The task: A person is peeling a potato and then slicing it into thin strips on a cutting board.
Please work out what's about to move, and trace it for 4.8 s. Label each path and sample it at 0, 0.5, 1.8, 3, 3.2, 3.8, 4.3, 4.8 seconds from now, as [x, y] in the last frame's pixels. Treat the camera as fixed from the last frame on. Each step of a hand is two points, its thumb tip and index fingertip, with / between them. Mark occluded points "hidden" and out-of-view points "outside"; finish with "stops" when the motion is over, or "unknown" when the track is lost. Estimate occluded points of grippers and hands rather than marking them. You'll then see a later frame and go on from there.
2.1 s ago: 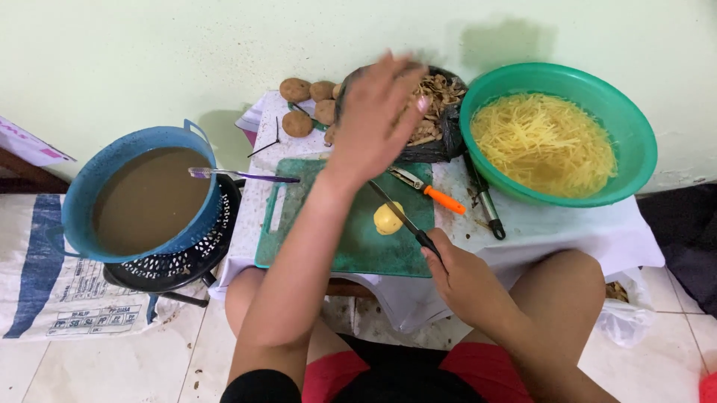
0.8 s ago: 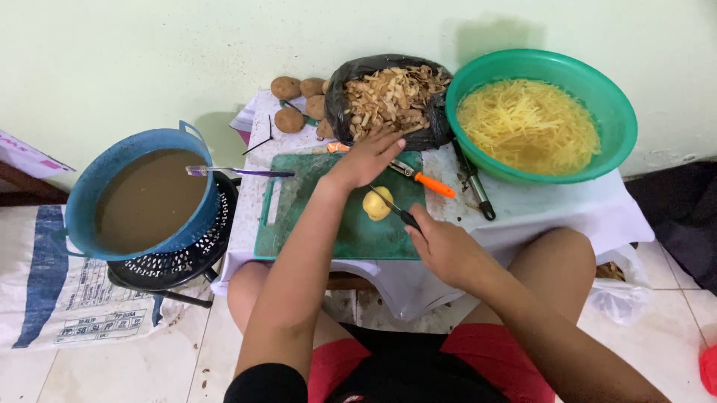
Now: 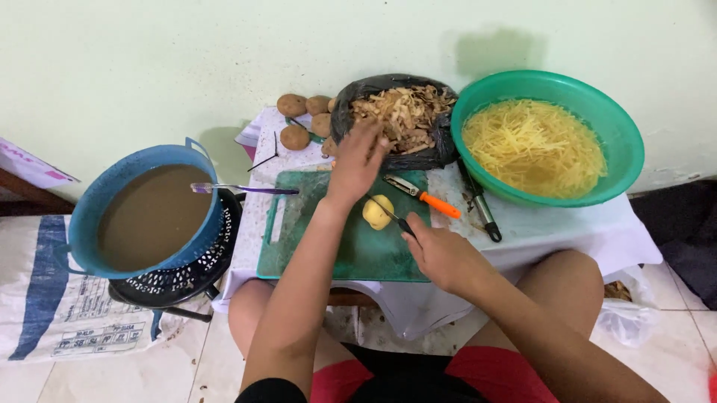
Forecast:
black-handled kitchen knife: [395, 218] [397, 220] [396, 224] [401, 224] [400, 231] [403, 226] [417, 231] [416, 250]
peeled potato: [378, 212] [382, 209] [385, 211] [365, 211] [360, 212] [353, 214] [394, 250] [396, 252]
left hand: [386, 138]/[382, 121] [381, 215]/[376, 208] [381, 216]/[379, 207] [374, 211]/[360, 204] [369, 211]/[348, 201] [340, 213]/[338, 199] [390, 270]/[379, 218] [407, 277]/[384, 233]
right hand: [410, 234]/[411, 228] [414, 237]/[416, 238] [409, 239]/[413, 246] [412, 233]/[424, 246] [411, 245]/[410, 232] [422, 241]/[418, 238] [437, 257]/[427, 256] [433, 278]/[429, 263]

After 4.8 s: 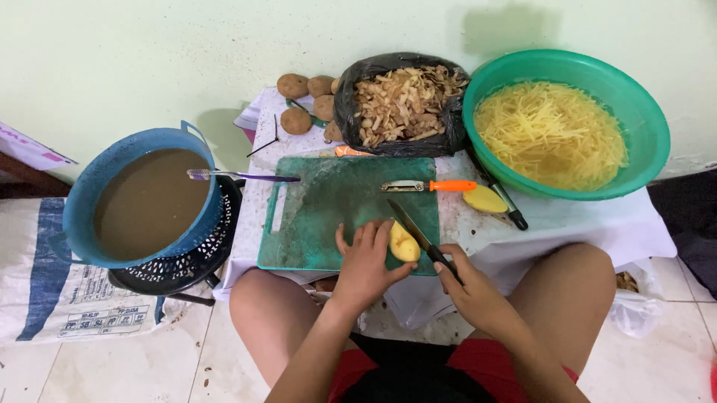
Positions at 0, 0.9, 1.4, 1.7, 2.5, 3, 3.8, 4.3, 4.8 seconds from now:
black-handled kitchen knife: [423, 240] [431, 204] [406, 235] [407, 236] [423, 262] [418, 235] [411, 241] [396, 228] [423, 266]
peeled potato: [402, 242] [377, 225] stops
left hand: [414, 267]/[390, 222] [391, 246]/[371, 207] [389, 243]/[371, 213] [389, 244]/[372, 213] [389, 243]/[371, 215] [389, 244]/[373, 216] [390, 242]/[372, 214] [391, 242]/[380, 211] [392, 243]/[374, 216]
right hand: [441, 269]/[436, 253] [444, 219]/[442, 209] [423, 268]/[419, 240] [423, 267]/[418, 242] [440, 297]/[437, 267] [433, 266]/[431, 241] [427, 272]/[423, 246] [411, 248]/[402, 229] [439, 303]/[438, 272]

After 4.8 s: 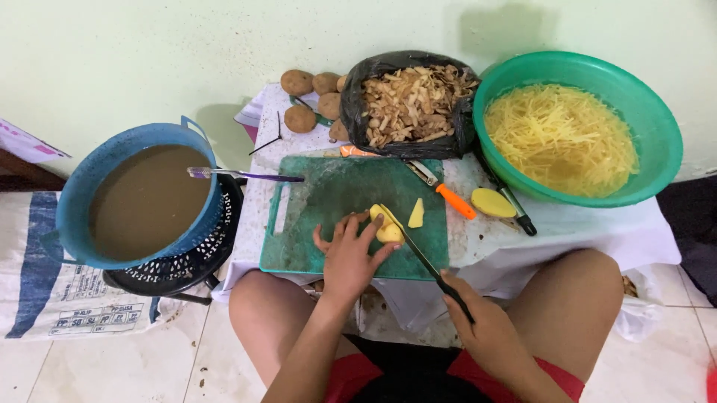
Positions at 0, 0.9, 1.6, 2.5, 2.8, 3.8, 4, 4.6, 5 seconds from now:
black-handled kitchen knife: [431, 270] [420, 250] [406, 237] [417, 249] [415, 247] [432, 277] [430, 259] [414, 252] [422, 247]
right hand: [448, 308]/[447, 276] [438, 283]/[434, 255] [421, 262]/[413, 237] [432, 283]/[433, 253] [427, 280]/[426, 251] [450, 318]/[450, 287] [446, 294]/[446, 267] [432, 290]/[430, 257] [437, 283]/[436, 251]

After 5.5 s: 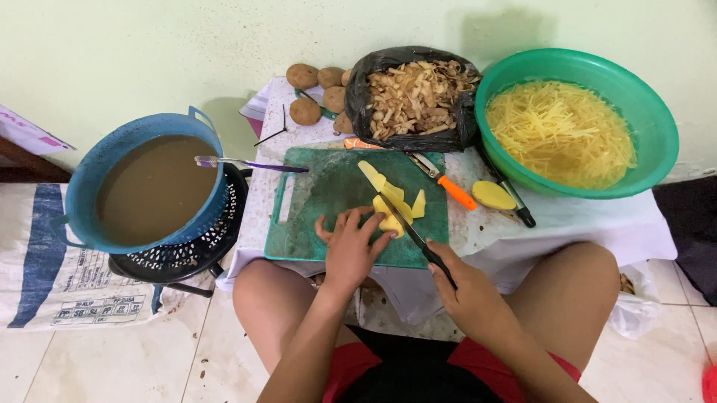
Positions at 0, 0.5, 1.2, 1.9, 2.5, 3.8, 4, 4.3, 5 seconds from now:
black-handled kitchen knife: [419, 241] [409, 230] [427, 265] [446, 244] [421, 252] [421, 242] [419, 242] [406, 230] [422, 246]
left hand: [395, 235]/[384, 216] [401, 237]/[389, 214] [395, 234]/[382, 215] [371, 228]/[384, 206] [386, 233]/[365, 214] [384, 226]/[378, 213] [383, 224]/[378, 212] [383, 224]/[379, 215] [382, 225]/[379, 218]
right hand: [433, 272]/[430, 246] [424, 249]/[415, 232] [442, 302]/[443, 271] [463, 279]/[460, 251] [437, 288]/[432, 257] [437, 274]/[431, 247] [435, 278]/[430, 249] [420, 263]/[414, 239] [438, 278]/[434, 253]

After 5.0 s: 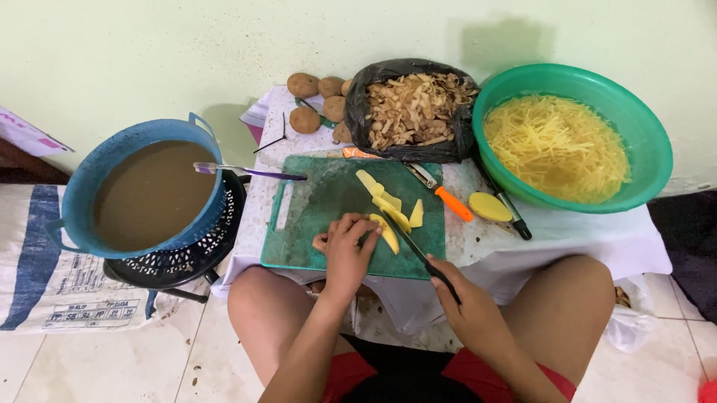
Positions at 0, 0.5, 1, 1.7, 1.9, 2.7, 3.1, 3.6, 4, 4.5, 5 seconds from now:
black-handled kitchen knife: [420, 255] [412, 255] [416, 254] [416, 262] [432, 284] [412, 255] [399, 242] [429, 283] [418, 257] [409, 258] [403, 249]
right hand: [436, 288]/[431, 262] [427, 287]/[424, 258] [431, 286]/[426, 258] [429, 296]/[425, 265] [451, 321]/[447, 291] [423, 289]/[421, 260] [415, 267]/[406, 243] [446, 319]/[441, 289] [433, 293]/[429, 262] [421, 293]/[417, 261] [417, 272]/[408, 247]

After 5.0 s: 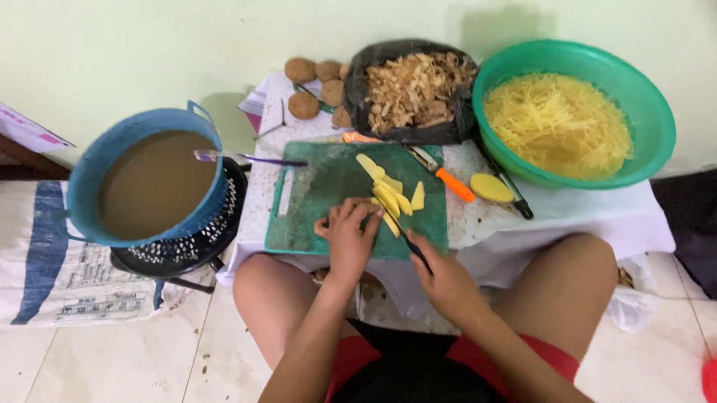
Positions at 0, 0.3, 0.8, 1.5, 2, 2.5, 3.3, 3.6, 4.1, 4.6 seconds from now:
black-handled kitchen knife: [403, 234] [432, 276] [419, 241] [411, 242] [406, 240] [412, 251] [410, 244] [407, 245] [400, 236] [415, 257]
right hand: [418, 257]/[409, 232] [448, 314]/[445, 282] [430, 274]/[429, 243] [423, 278]/[420, 245] [416, 273]/[413, 241] [424, 284]/[421, 254] [422, 275]/[419, 246] [418, 278]/[414, 245] [412, 271]/[407, 236] [436, 291]/[425, 261]

